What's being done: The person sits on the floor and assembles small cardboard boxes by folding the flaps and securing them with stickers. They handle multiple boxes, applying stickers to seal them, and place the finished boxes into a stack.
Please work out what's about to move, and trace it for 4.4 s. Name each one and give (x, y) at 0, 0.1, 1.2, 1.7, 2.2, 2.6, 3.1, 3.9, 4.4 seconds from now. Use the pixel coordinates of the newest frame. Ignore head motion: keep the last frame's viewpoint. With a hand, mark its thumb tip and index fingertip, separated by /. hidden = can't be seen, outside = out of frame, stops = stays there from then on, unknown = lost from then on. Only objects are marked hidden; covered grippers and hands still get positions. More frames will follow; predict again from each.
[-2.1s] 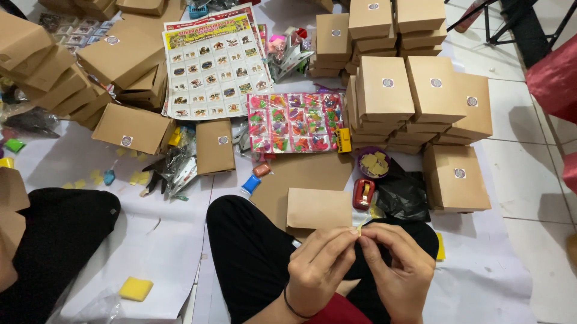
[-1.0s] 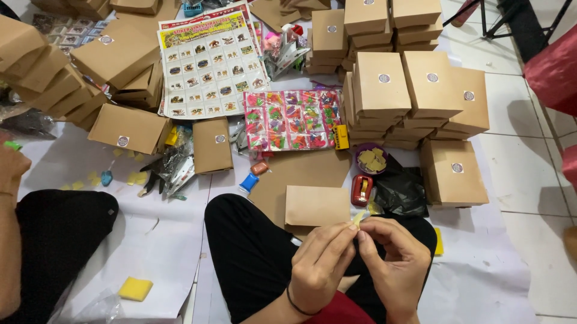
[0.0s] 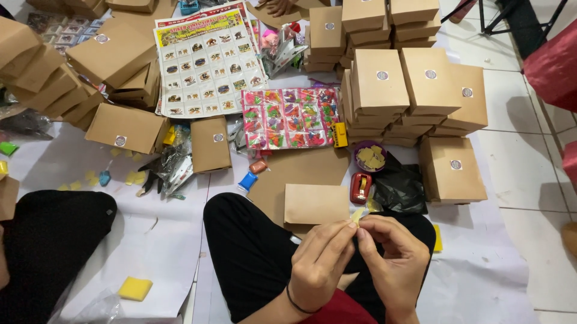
left hand: (352, 242)/(354, 225) (353, 242)/(355, 225) (351, 244)/(353, 228) (351, 242)/(352, 225) (354, 243)/(355, 227) (351, 242)/(353, 225) (351, 242)/(354, 225) (359, 236)/(355, 225) (345, 225)/(344, 215)
right hand: (359, 236)/(359, 227) (359, 236)/(359, 227) (360, 236)/(360, 228) (357, 236)/(358, 227) (360, 235)/(361, 226) (360, 237)/(360, 227) (359, 236)/(360, 227) (361, 233)/(364, 226) (358, 222)/(355, 215)

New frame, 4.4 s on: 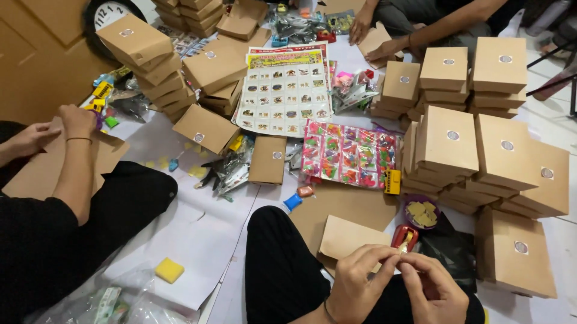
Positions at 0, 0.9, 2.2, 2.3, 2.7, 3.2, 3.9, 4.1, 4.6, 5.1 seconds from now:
round logo sticker: (401, 252) (533, 302) (407, 229) (393, 233) (383, 233) (396, 251) (378, 225) (372, 221) (373, 235) (357, 241)
left hand: (396, 263)/(397, 252) (292, 196)/(293, 199) (381, 225)/(388, 229) (379, 223)/(383, 225) (380, 226)/(379, 227) (389, 240)/(390, 244) (374, 218)/(373, 220) (374, 216)/(369, 216) (322, 222)/(313, 212) (353, 258)/(349, 238)
right hand: (405, 269)/(402, 261) (555, 307)/(535, 280) (412, 231)/(407, 232) (403, 225)/(391, 231) (396, 229)/(384, 227) (410, 258)/(424, 238) (377, 226)/(379, 227) (373, 224)/(374, 225) (378, 236)/(378, 238) (360, 240)/(361, 244)

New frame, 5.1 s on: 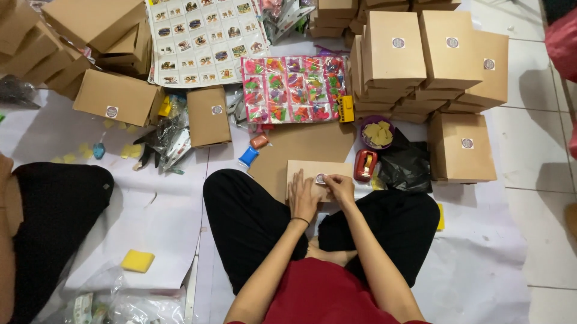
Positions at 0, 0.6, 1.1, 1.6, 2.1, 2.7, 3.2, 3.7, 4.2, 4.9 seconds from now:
folded brown cardboard box: (320, 181) (319, 181) (320, 181) (319, 181) (316, 185) (310, 188) (309, 189) (310, 190) (312, 194) (315, 195)
right hand: (324, 177)/(326, 180) (322, 178)/(323, 181) (322, 179)/(324, 182) (320, 178)/(326, 182) (322, 182)/(335, 192) (319, 182)/(333, 195) stops

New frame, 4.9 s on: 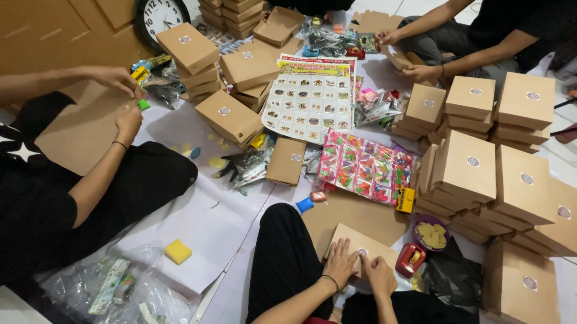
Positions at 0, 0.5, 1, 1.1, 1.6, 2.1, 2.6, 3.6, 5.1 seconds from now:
round logo sticker: (362, 253) (362, 252) (366, 256) (365, 252) (372, 248) (399, 245) (440, 244) (466, 297) (538, 263)
folded brown cardboard box: (362, 252) (362, 251) (366, 256) (364, 253) (371, 251) (397, 247) (436, 246) (461, 298) (534, 265)
flat die-cut cardboard box blank: (355, 213) (355, 213) (355, 213) (355, 213) (355, 213) (355, 213) (355, 213) (355, 213) (352, 230)
left hand: (355, 268)/(356, 249) (354, 268)/(359, 247) (350, 259)/(342, 243) (339, 242)/(319, 230) (340, 239)/(329, 241) (357, 228)/(348, 229) (393, 250)/(378, 244) (374, 236)/(383, 252) (314, 219)/(314, 221)
right hand: (363, 253)/(373, 273) (369, 255)/(372, 269) (375, 260)/(378, 273) (392, 263)/(392, 268) (393, 272)/(396, 272) (426, 266)/(423, 258) (415, 283)/(421, 274) outside/(504, 309) (326, 276)/(338, 257)

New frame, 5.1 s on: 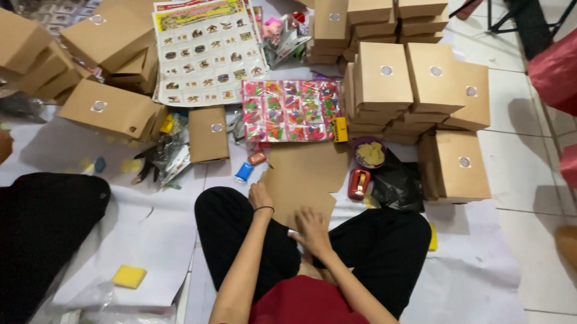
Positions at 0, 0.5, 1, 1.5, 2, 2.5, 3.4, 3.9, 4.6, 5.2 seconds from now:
flat die-cut cardboard box blank: (299, 184) (302, 187) (308, 192) (301, 216) (330, 237) (343, 242) (336, 247) (344, 240) (395, 223) (344, 246)
left hand: (262, 184)/(263, 185) (271, 174)/(269, 178) (283, 189)/(281, 190) (271, 176)/(273, 171) (312, 222)/(317, 211) (344, 241)/(353, 234) (323, 231)/(324, 227) (275, 205)/(265, 200) (351, 220)/(358, 211) (369, 234)/(355, 220)
right hand: (290, 234)/(296, 211) (305, 222)/(302, 205) (306, 216)/(294, 195) (300, 273)/(290, 264) (346, 201)/(345, 175) (360, 215)/(358, 204) (345, 233)/(345, 223) (410, 212)/(411, 203) (360, 227)/(362, 232) (364, 225)/(362, 221)

